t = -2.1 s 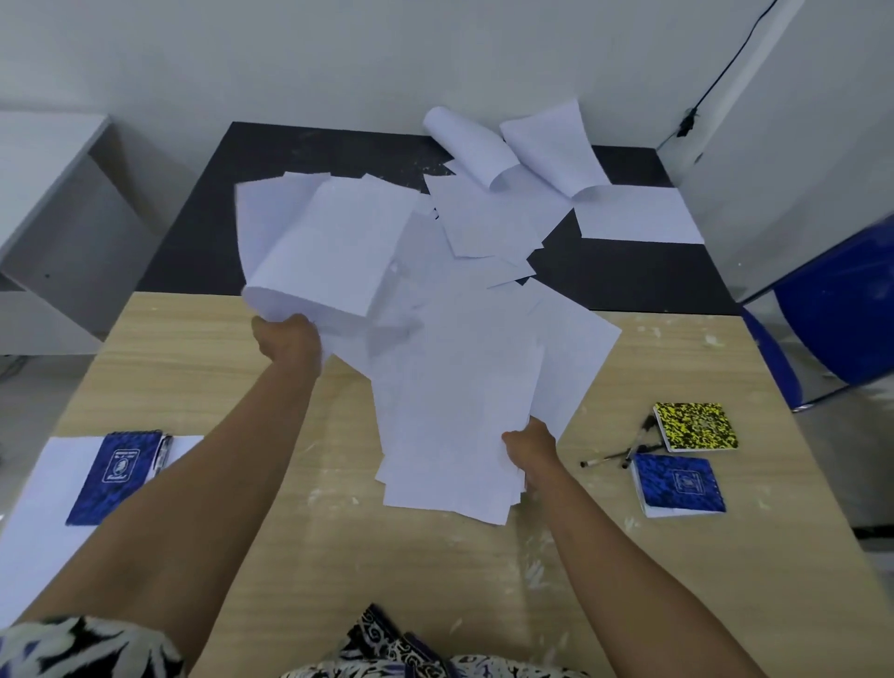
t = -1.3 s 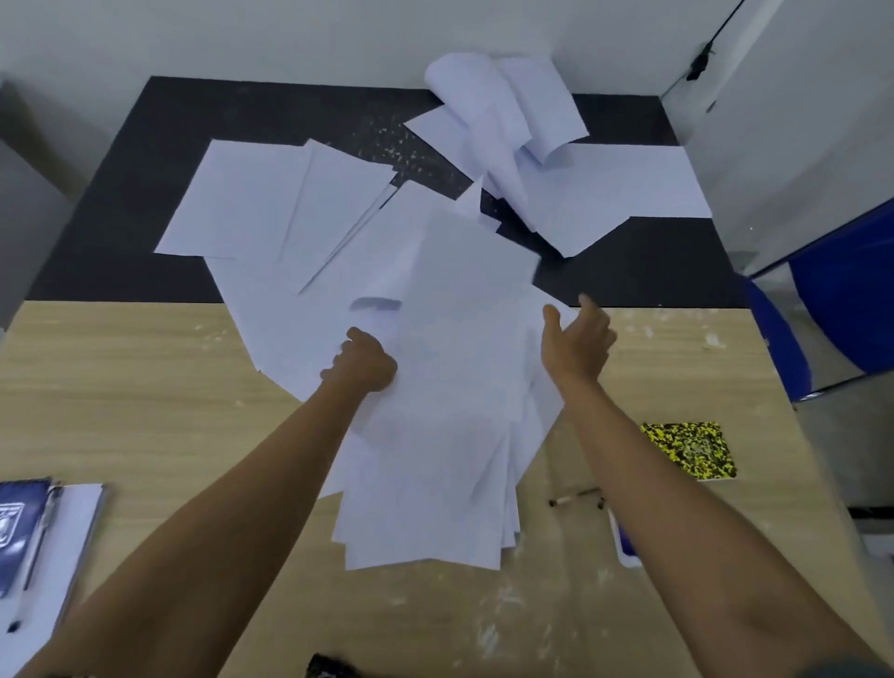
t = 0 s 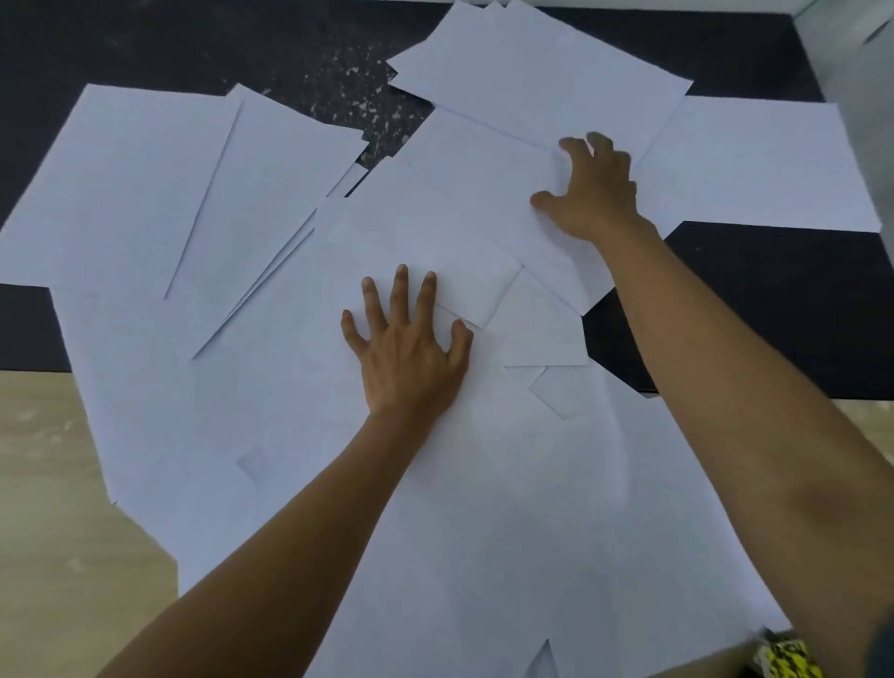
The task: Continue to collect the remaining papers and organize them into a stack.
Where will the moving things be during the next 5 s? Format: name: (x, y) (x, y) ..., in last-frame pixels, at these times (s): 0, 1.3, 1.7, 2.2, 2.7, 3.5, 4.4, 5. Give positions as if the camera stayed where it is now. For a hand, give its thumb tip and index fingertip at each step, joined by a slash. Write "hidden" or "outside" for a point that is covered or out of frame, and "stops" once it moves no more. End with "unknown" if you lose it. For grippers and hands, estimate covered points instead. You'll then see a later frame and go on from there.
stack of white papers: (433, 615) (433, 615) (433, 615) (433, 615) (433, 615) (433, 615) (436, 556) (410, 575)
few white paper sheets: (538, 154) (475, 238) (472, 235) (478, 237) (514, 245) (646, 419) hidden hidden
left hand: (458, 319)/(425, 270) (463, 315)/(417, 277) (463, 317)/(415, 277) (462, 316)/(414, 272) (459, 316)/(404, 268) (447, 371)/(420, 316) outside outside
right hand: (535, 194)/(566, 144) (544, 236)/(555, 221) (523, 236)/(577, 177) (520, 242)/(565, 177) (537, 233)/(570, 199) (666, 394)/(674, 384) outside outside

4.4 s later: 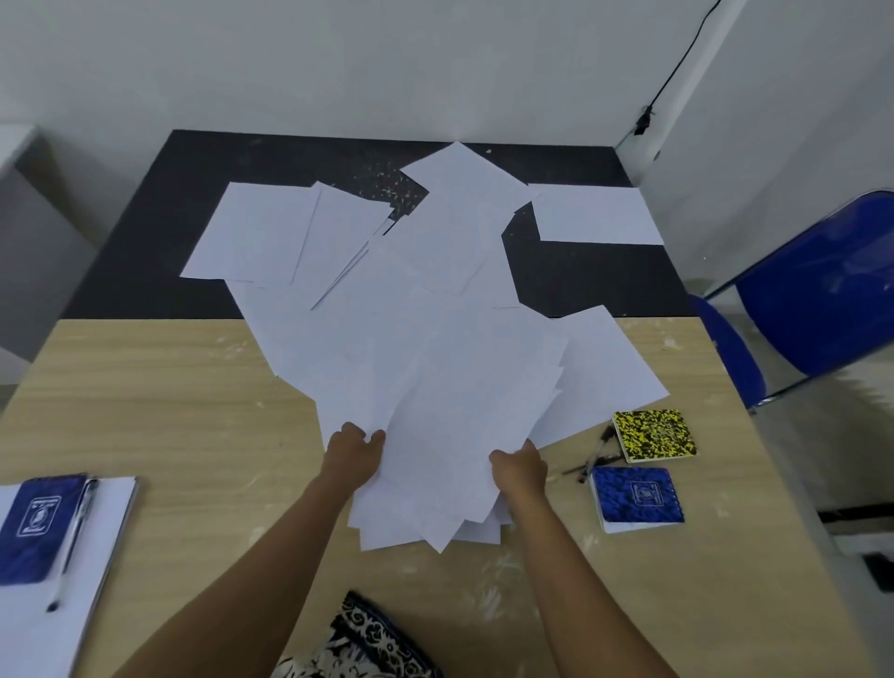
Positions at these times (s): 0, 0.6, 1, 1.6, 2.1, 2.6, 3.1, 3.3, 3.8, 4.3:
stack of white papers: (447, 426) (434, 429) (409, 458) (387, 467) (396, 427) (393, 442) (394, 442) (394, 449) (391, 425) (390, 405)
white paper sheet: (601, 370) (601, 370) (601, 370) (601, 370) (522, 376) (521, 373) (528, 332) (453, 359) hidden hidden
left hand: (379, 431)/(366, 453) (368, 455)/(341, 460) (341, 481)/(339, 466) (313, 486)/(320, 453) (335, 440)/(336, 418) (330, 449)/(329, 427) (338, 452)/(341, 426) (334, 453)/(341, 428) (339, 454)/(330, 434) (330, 444)/(334, 424)
right hand: (499, 456)/(505, 450) (480, 492)/(486, 487) (448, 515)/(452, 490) (503, 461)/(505, 479) (487, 451)/(500, 448) (507, 439)/(546, 423) (524, 377)/(529, 360) (476, 417)/(475, 401) (437, 481)/(438, 454) (436, 424)/(454, 412)

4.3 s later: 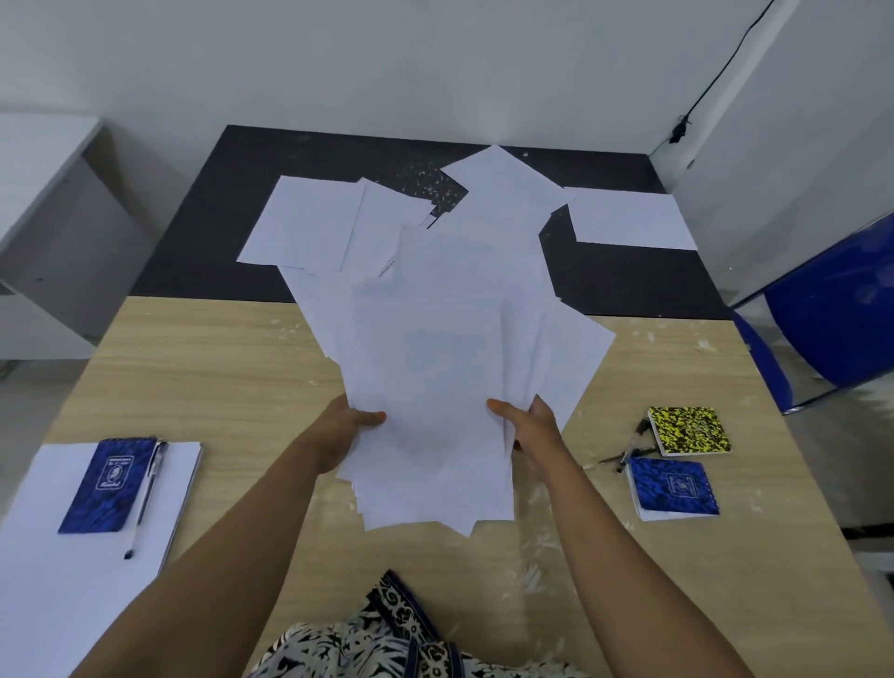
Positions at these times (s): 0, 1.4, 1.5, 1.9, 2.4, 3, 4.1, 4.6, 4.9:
stack of white papers: (430, 391) (440, 353) (439, 354) (439, 363) (437, 371) (438, 368) (431, 401) (431, 389) (432, 392)
left hand: (386, 419)/(387, 402) (355, 336)/(366, 325) (354, 337)/(364, 331) (351, 341)/(359, 327) (350, 346)/(362, 334) (362, 343)/(368, 327) (364, 369)/(362, 351) (372, 368)/(376, 345) (370, 378)/(367, 358)
right hand: (485, 406)/(500, 397) (535, 371)/(528, 371) (533, 375)/(535, 374) (521, 388)/(525, 361) (499, 394)/(507, 374) (490, 391)/(502, 365) (490, 399)/(512, 371) (484, 399)/(498, 373) (485, 404)/(494, 391)

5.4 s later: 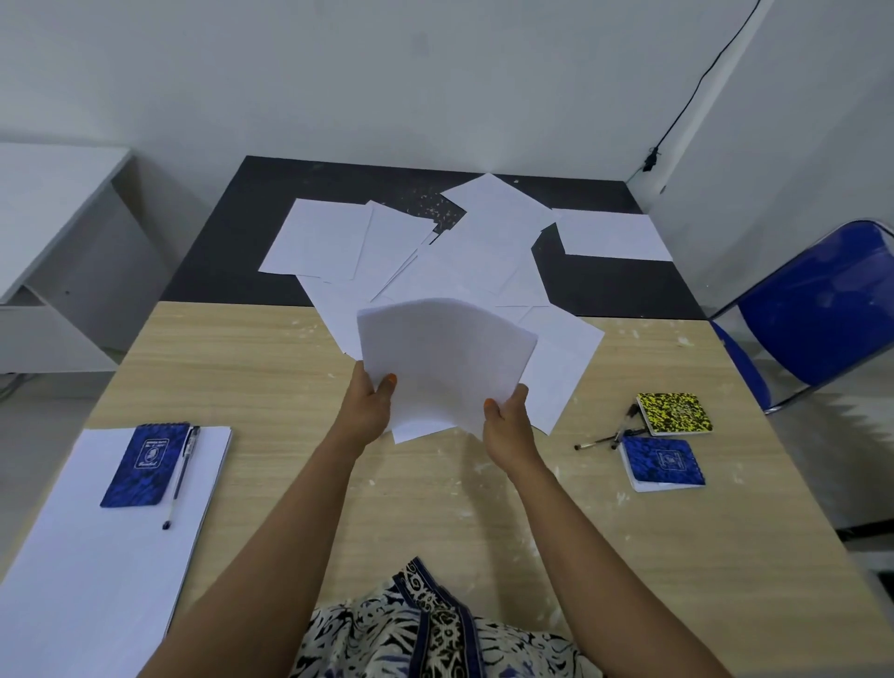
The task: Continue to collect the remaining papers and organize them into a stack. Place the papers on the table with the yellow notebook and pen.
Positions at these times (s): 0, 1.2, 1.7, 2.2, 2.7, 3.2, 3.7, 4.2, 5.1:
stack of white papers: (444, 368) (449, 452) (463, 468) (455, 463) stops
yellow patterned notebook: (675, 412) (675, 412) (675, 412) (675, 412) (675, 412) (675, 412) (664, 413) (657, 405) (520, 428)
left hand: (391, 373)/(385, 351) (405, 434)/(403, 424) (444, 458)/(397, 419) (521, 469)/(514, 431) (516, 467)/(512, 423) (515, 469)/(513, 432) (516, 470)/(514, 431) (517, 470)/(515, 432) (505, 427)/(502, 433)
right hand: (493, 400)/(498, 392) (506, 475)/(517, 462) (532, 482)/(535, 466) (622, 439)/(616, 442) (644, 440)/(684, 445) (634, 444)/(674, 420) (641, 428)/(666, 432) (627, 427)/(660, 433) (527, 449)/(530, 434)

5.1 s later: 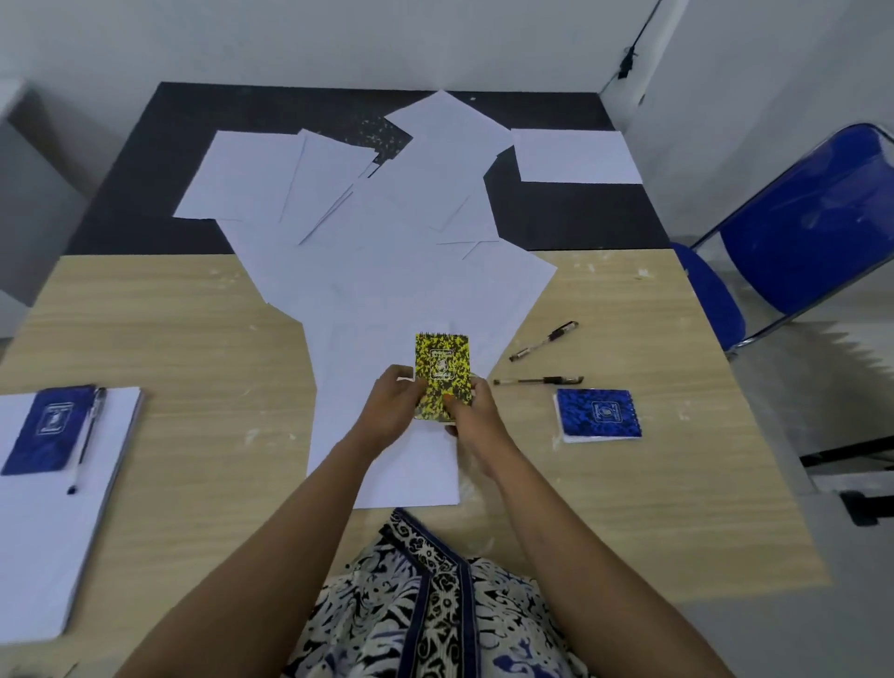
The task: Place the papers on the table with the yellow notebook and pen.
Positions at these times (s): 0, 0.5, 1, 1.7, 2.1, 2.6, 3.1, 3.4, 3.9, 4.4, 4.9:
stack of white papers: (384, 417) (384, 417) (385, 419) (389, 419) (423, 384) (422, 353) (418, 402) (418, 411) (400, 425) (374, 436) (355, 432)
yellow patterned notebook: (443, 375) (361, 377) (348, 410) (342, 393) (328, 380) (329, 380) (322, 373) (326, 372) (310, 345) (322, 337) (327, 357)
left hand: (422, 374)/(422, 381) (345, 389)/(336, 385) (331, 420)/(321, 415) (326, 407)/(317, 397) (322, 408)/(305, 396) (321, 404)/(309, 408) (298, 396)/(306, 372) (292, 345)/(296, 338) (277, 323)/(281, 309) (286, 328)/(294, 306) (278, 372)/(304, 364)
right hand: (447, 396)/(454, 380) (413, 420)/(454, 401) (412, 421)/(446, 421) (440, 425)/(436, 403) (472, 402)/(475, 381) (472, 369)/(470, 346) (464, 412)/(465, 387) (463, 422)/(466, 399) (442, 434)/(446, 413) (411, 426)/(417, 408) (397, 411)/(405, 408)

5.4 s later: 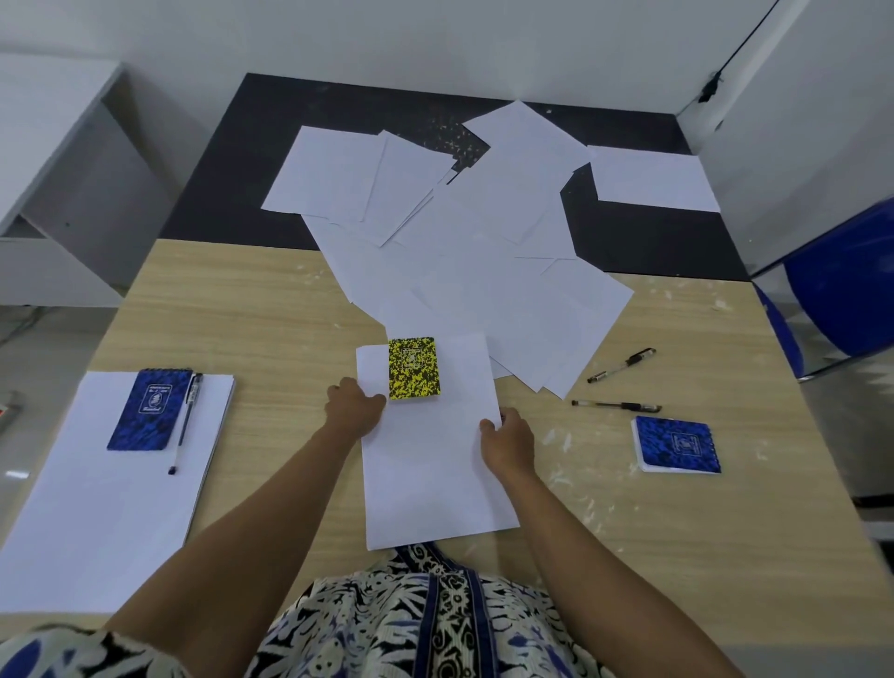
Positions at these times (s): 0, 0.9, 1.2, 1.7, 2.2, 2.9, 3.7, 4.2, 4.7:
stack of white papers: (433, 439) (433, 438) (432, 435) (432, 438) (432, 437) (432, 435) (382, 468) (315, 490) (299, 491)
yellow patterned notebook: (413, 368) (413, 368) (413, 368) (413, 368) (413, 368) (415, 370) (371, 397) (312, 415) (307, 411)
left hand: (383, 400)/(356, 393) (376, 372)/(351, 371) (372, 410)/(343, 413) (389, 420)/(362, 427) (397, 400)/(371, 361) (422, 398)/(398, 374) (386, 433)/(371, 395) (328, 457)/(309, 414) (319, 455)/(301, 412)
right hand: (488, 420)/(493, 415) (475, 379)/(496, 369) (489, 412)/(510, 413) (483, 425)/(497, 432) (477, 405)/(499, 403) (481, 391)/(484, 389) (439, 423)/(440, 415) (377, 454)/(379, 435) (377, 455)/(371, 442)

